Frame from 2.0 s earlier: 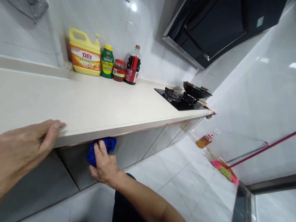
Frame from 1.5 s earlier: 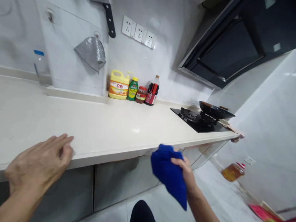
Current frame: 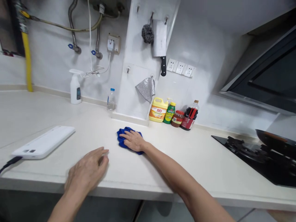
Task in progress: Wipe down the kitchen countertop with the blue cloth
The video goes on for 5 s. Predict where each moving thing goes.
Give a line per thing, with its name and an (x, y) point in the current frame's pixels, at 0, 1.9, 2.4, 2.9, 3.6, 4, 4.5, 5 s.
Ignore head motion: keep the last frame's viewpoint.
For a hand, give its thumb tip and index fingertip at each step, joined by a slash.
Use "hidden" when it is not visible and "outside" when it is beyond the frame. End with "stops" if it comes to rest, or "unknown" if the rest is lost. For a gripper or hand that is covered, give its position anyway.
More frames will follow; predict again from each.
blue cloth: (127, 139) (168, 130) (155, 130) (144, 149) (163, 184) (128, 180) (100, 137) (121, 128)
right hand: (122, 141)/(120, 136) (162, 128)/(164, 126) (148, 130)/(149, 126) (136, 156)/(135, 144) (174, 208)/(157, 187) (132, 206)/(118, 183) (91, 145)/(87, 139) (116, 128)/(115, 125)

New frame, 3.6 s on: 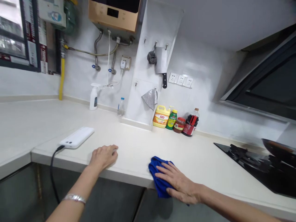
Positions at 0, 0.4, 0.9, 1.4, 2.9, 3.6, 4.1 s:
blue cloth: (160, 175) (133, 168) (113, 137) (128, 131) (134, 132) (120, 163) (166, 177)
left hand: (114, 153)/(117, 149) (112, 145)/(113, 142) (106, 146)/(109, 143) (107, 147)/(111, 149) (109, 149)/(113, 150) (105, 139)/(105, 140) (109, 140)/(111, 149)
right hand: (168, 193)/(155, 176) (136, 186)/(127, 170) (106, 143)/(103, 138) (125, 131)/(124, 128) (129, 130)/(129, 129) (118, 170)/(109, 164) (167, 182)/(160, 176)

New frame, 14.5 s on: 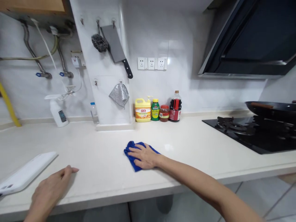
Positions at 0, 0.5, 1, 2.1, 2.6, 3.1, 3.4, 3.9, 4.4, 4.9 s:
blue cloth: (138, 155) (164, 170) (116, 171) (165, 180) (142, 181) (88, 186) (97, 187) (179, 178) (151, 183) (84, 193)
left hand: (70, 166)/(74, 171) (71, 169)/(76, 173) (73, 170)/(79, 173) (73, 171)/(79, 171) (77, 171)/(81, 172) (75, 169)/(77, 172) (72, 170)/(75, 170) (74, 170)/(76, 170) (71, 174)/(79, 176) (57, 176)/(70, 169)
right hand: (134, 163)/(128, 155) (168, 179)/(156, 168) (112, 182)/(104, 170) (173, 197)/(157, 183) (145, 201)/(132, 183) (73, 213)/(72, 190) (89, 208)/(83, 191) (178, 193)/(168, 176) (146, 196)/(139, 178) (72, 207)/(70, 191)

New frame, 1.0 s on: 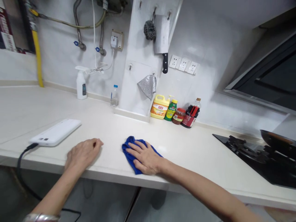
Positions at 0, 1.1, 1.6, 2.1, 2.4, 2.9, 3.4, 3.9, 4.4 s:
blue cloth: (138, 154) (184, 176) (161, 170) (112, 160) (122, 163) (196, 178) (170, 175) (110, 164) (103, 128)
left hand: (98, 141)/(99, 146) (98, 142)/(99, 144) (101, 143)/(101, 145) (99, 141)/(97, 144) (95, 141)/(94, 142) (97, 141)/(96, 143) (98, 144)/(101, 148) (88, 142)/(96, 139) (95, 148)/(100, 149)
right hand: (133, 163)/(126, 150) (190, 194)/(177, 177) (162, 189)/(151, 169) (98, 179)/(98, 159) (115, 179)/(111, 162) (193, 192)/(187, 173) (163, 185)/(158, 167) (100, 173)/(96, 159) (96, 130)/(94, 125)

